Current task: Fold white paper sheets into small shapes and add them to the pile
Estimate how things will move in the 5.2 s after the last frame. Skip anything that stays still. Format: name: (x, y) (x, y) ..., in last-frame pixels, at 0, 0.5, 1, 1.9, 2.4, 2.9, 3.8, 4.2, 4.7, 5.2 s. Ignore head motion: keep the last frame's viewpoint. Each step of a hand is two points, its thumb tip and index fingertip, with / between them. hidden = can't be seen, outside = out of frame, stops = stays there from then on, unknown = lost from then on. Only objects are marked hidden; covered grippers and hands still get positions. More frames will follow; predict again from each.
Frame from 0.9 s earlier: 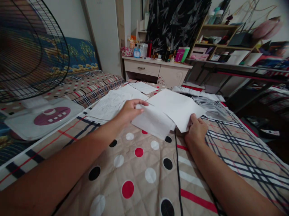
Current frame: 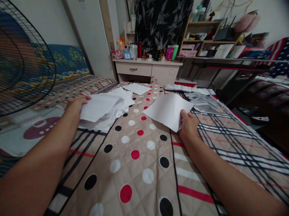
white paper sheet: (168, 110) (167, 110) (169, 109) (155, 114) (156, 115) (156, 114) (156, 115) (155, 122) (159, 130) (161, 132)
white paper sheet: (100, 107) (104, 108) (97, 112) stops
left hand: (90, 102)/(91, 100) (94, 110)/(95, 105) (125, 109)/(123, 97) (142, 122)/(144, 122) (143, 122)/(142, 122) (143, 121)/(141, 123) (144, 121)/(142, 122) (145, 129)/(143, 127) (150, 125)/(149, 122) (149, 129)/(145, 116)
right hand: (181, 109)/(180, 112) (180, 110)/(179, 112) (186, 105)/(183, 107) (167, 126)/(164, 122) (166, 123)/(164, 124) (166, 122)/(165, 124) (165, 123)/(164, 123) (167, 125)/(164, 125) (170, 125)/(173, 128) (175, 132)/(175, 122)

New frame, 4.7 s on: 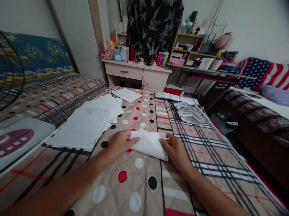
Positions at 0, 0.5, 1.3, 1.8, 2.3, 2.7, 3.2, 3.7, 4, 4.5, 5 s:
white paper sheet: (149, 144) (151, 145) (150, 145) (147, 139) (148, 140) (147, 140) (147, 143) (145, 144) (143, 141) (152, 135) (147, 131)
left hand: (139, 139)/(139, 134) (138, 142)/(135, 127) (139, 145)/(133, 120) (139, 137)/(137, 135) (136, 133)/(133, 127) (136, 133)/(133, 123) (136, 134)/(134, 130) (134, 130)/(132, 129) (131, 129)/(129, 127) (135, 131)/(135, 130) (129, 132)/(136, 133)
right hand: (159, 139)/(162, 141) (163, 145)/(164, 134) (159, 144)/(164, 133) (162, 135)/(169, 146) (162, 136)/(163, 140) (163, 136)/(164, 129) (164, 136)/(164, 132) (165, 135)/(165, 137) (161, 136)/(161, 139) (171, 135)/(169, 134) (161, 141)/(158, 140)

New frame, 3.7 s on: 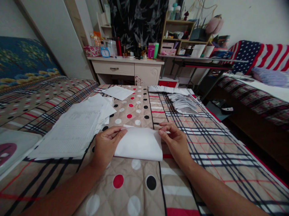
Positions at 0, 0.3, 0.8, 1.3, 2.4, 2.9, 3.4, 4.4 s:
white paper sheet: (140, 143) (137, 140) (145, 133) (141, 128) (141, 139) (142, 140) stops
left hand: (127, 130)/(125, 129) (123, 129)/(121, 126) (127, 131)/(128, 129) (122, 132)/(129, 132) (127, 131)/(126, 131) (127, 131)/(125, 138) (126, 131)/(124, 133) (126, 131)/(123, 135)
right hand: (160, 130)/(161, 133) (156, 132)/(157, 135) (167, 130)/(164, 129) (157, 137)/(153, 137) (156, 131)/(157, 132) (160, 128)/(159, 130) (161, 128)/(163, 131) (159, 130)/(164, 133)

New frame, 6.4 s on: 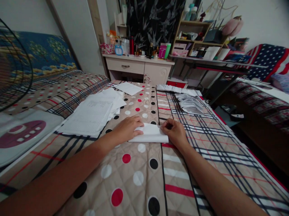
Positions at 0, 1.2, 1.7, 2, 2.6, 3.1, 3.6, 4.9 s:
white paper sheet: (149, 133) (149, 134) (145, 132) (145, 131) (151, 134) (147, 134) (147, 132) (149, 124)
left hand: (142, 132)/(144, 127) (138, 136)/(144, 127) (176, 137)/(176, 123) (173, 129)/(171, 119) (148, 130)/(148, 120) (144, 133)/(146, 122) (158, 150)/(159, 140) (144, 132)/(145, 131)
right hand: (163, 128)/(163, 128) (121, 179)/(141, 141) (140, 172)/(152, 144) (140, 171)/(152, 140) (108, 156)/(129, 124) (145, 137)/(150, 122) (161, 125)/(160, 120) (158, 130)/(163, 137)

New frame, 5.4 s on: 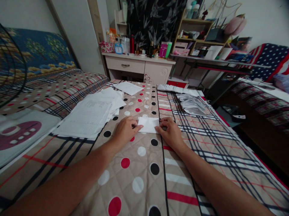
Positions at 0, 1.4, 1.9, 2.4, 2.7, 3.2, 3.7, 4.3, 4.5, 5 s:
white paper sheet: (148, 125) (149, 124) (148, 127) (150, 127) (150, 127) (149, 128) (149, 128) (149, 129) (148, 131) (147, 133)
left hand: (142, 126)/(138, 129) (141, 123)/(141, 124) (140, 123)/(139, 125) (141, 124)/(138, 126) (140, 124)/(137, 126) (141, 124)/(137, 126) (141, 124)/(135, 126) (140, 124)/(135, 120) (139, 126)/(143, 125) (139, 127)/(143, 129)
right hand: (157, 126)/(159, 130) (158, 123)/(162, 125) (159, 122)/(163, 128) (160, 121)/(164, 127) (159, 122)/(164, 128) (160, 122)/(163, 128) (159, 122)/(164, 129) (158, 124)/(165, 123) (157, 127)/(160, 125) (157, 129)/(155, 128)

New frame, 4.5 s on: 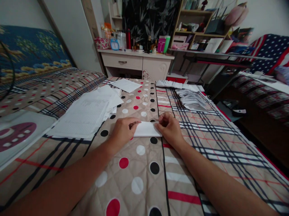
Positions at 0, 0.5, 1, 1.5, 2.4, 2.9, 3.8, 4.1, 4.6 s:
white paper sheet: (147, 129) (146, 131) (146, 131) (148, 130) (148, 130) (146, 119) (147, 113) (145, 120) (144, 134)
left hand: (137, 124)/(141, 123) (138, 125)/(141, 127) (141, 137)/(143, 127) (139, 130)/(142, 131) (141, 140)/(140, 112) (144, 128)/(141, 129) (143, 120)/(144, 127) (141, 118)/(142, 123) (142, 119)/(139, 134)
right hand: (156, 124)/(159, 122) (157, 127)/(154, 126) (157, 127)/(153, 126) (110, 177)/(129, 134) (151, 128)/(156, 117) (152, 119)/(157, 114) (150, 119)/(151, 127) (148, 123)/(151, 133) (146, 124)/(152, 134)

